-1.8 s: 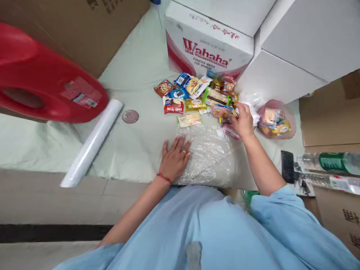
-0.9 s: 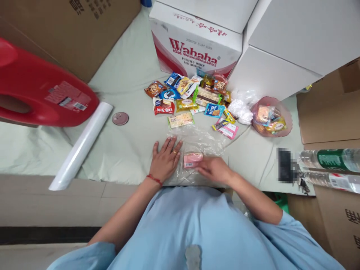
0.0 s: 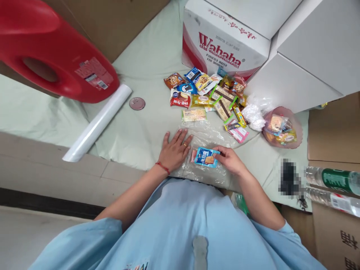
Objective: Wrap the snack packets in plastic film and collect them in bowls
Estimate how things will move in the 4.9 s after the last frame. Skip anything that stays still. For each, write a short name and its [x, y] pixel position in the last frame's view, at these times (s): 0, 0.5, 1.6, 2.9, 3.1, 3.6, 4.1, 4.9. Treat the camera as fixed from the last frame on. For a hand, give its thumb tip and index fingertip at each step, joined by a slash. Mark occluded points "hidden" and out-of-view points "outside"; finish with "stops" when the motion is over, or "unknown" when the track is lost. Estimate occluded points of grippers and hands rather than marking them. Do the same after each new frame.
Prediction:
blue cracker packet: [206, 157] [199, 156] [202, 148] [207, 149] [209, 149] [206, 148] [204, 148] [210, 148]
clear plastic film sheet: [207, 154] [207, 154] [207, 154] [207, 154] [203, 142] [199, 143] [202, 148] [208, 147]
left hand: [189, 147]/[194, 136] [188, 148]/[193, 138] [188, 148]/[192, 137] [164, 140]/[168, 135] [197, 157]/[209, 153] [199, 155]/[206, 149] [168, 129]/[173, 125] [207, 156]/[211, 150]
right hand: [212, 154]/[210, 154] [204, 164]/[195, 148] [199, 156]/[199, 140] [240, 139]/[237, 136] [218, 131]/[215, 124] [211, 143]/[206, 143] [207, 158]/[194, 151] [217, 160]/[208, 156]

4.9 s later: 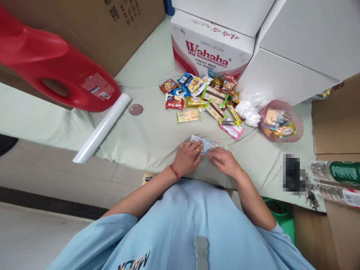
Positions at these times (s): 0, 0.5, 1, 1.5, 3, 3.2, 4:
blue cracker packet: [204, 146] [201, 146] [190, 142] [206, 140] hidden hidden [280, 117]
clear plastic film sheet: [204, 146] [201, 145] [188, 141] [201, 141] hidden hidden [280, 117]
left hand: [201, 154]/[206, 148] [196, 156]/[206, 150] [178, 165]/[186, 160] [180, 154]/[182, 147] [181, 162]/[189, 156] [181, 163]/[188, 157] [178, 158]/[183, 157]
right hand: [210, 157]/[202, 154] [210, 146]/[210, 146] [182, 146]/[192, 141] [203, 143]/[201, 140] unknown

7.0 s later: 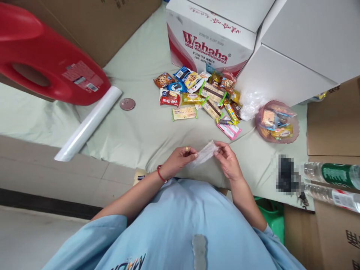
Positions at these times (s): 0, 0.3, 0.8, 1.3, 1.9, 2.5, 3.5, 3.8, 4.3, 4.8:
clear plastic film sheet: [205, 153] [200, 149] [176, 144] [187, 148] [206, 154] [198, 152] [196, 151] [212, 147] [227, 145] [217, 149]
left hand: [199, 154]/[197, 157] [193, 155]/[195, 156] [160, 144]/[162, 148] [168, 145]/[171, 144] [191, 151]/[191, 147] [176, 141]/[175, 135] [162, 147]/[166, 142] [166, 137]/[161, 130] [224, 147]/[212, 150] [208, 152]/[206, 152]
right hand: [215, 151]/[216, 147] [201, 149]/[202, 153] [186, 146]/[189, 148] [197, 149]/[196, 148] [224, 160]/[223, 160] [225, 159]/[225, 161] [220, 147]/[225, 149] [223, 151]/[226, 153] [234, 152]/[233, 154] [221, 156]/[221, 159]

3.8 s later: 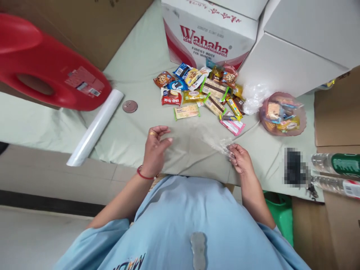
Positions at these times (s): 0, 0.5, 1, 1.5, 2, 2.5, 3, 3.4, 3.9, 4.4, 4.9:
clear plastic film sheet: [217, 144] [234, 141] [222, 145] [190, 153] [172, 152] [195, 147] [206, 138] [207, 147] [193, 152] [180, 156] [187, 151]
left hand: [171, 137]/[166, 130] [230, 143]/[217, 147] [214, 149]/[211, 150] [182, 143]/[182, 145] [160, 140]/[158, 142] [164, 149]/[166, 145] [193, 142]/[186, 139] [178, 138]/[176, 143] [169, 151]/[172, 151] [158, 150]/[161, 151] [147, 159]/[151, 153]
right hand: [229, 147]/[231, 149] [239, 148]/[238, 150] [227, 153]/[227, 155] [210, 149]/[212, 148] [190, 142]/[193, 142] [230, 153]/[230, 149] [217, 128]/[218, 126] [232, 150]/[232, 151] [198, 134]/[193, 130] [185, 134]/[190, 133] [199, 114]/[201, 115]

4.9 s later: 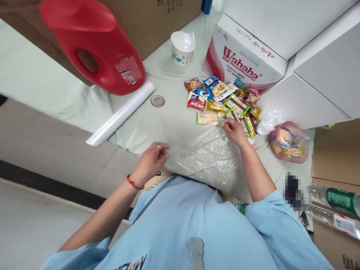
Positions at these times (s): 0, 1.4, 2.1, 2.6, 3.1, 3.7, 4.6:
green-edged wafer packet: [208, 118] [203, 115] [234, 138] [238, 146] [209, 154] stops
left hand: [166, 155]/[170, 149] [200, 146]/[201, 133] [199, 146]/[201, 133] [200, 139]/[203, 129] stops
right hand: [221, 124]/[222, 125] [211, 120]/[206, 112] [239, 141]/[233, 143] [246, 150]/[240, 153] [218, 150]/[216, 153] [231, 110]/[232, 108] [257, 94]/[255, 98]

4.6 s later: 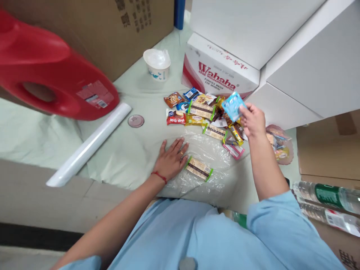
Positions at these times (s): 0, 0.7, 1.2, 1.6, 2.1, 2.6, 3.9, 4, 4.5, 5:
clear plastic film sheet: [198, 167] [198, 167] [198, 167] [198, 167] [198, 167] [198, 167] [198, 167] [198, 167] [199, 168] [201, 157]
green-edged wafer packet: [199, 169] [193, 164] [191, 165] [195, 167] [199, 170] [216, 171] [199, 167] stops
light blue snack packet: [233, 106] [199, 168] [197, 168] [201, 170] [204, 171] [221, 174] [206, 168] stops
right hand: [237, 105]/[236, 108] [199, 174]/[201, 158] [199, 175]/[198, 159] [204, 177]/[202, 160] [208, 179]/[204, 163] [222, 179]/[221, 165] [210, 207]/[208, 194] [212, 204]/[209, 199] [225, 184]/[223, 185] [226, 165]/[225, 166]

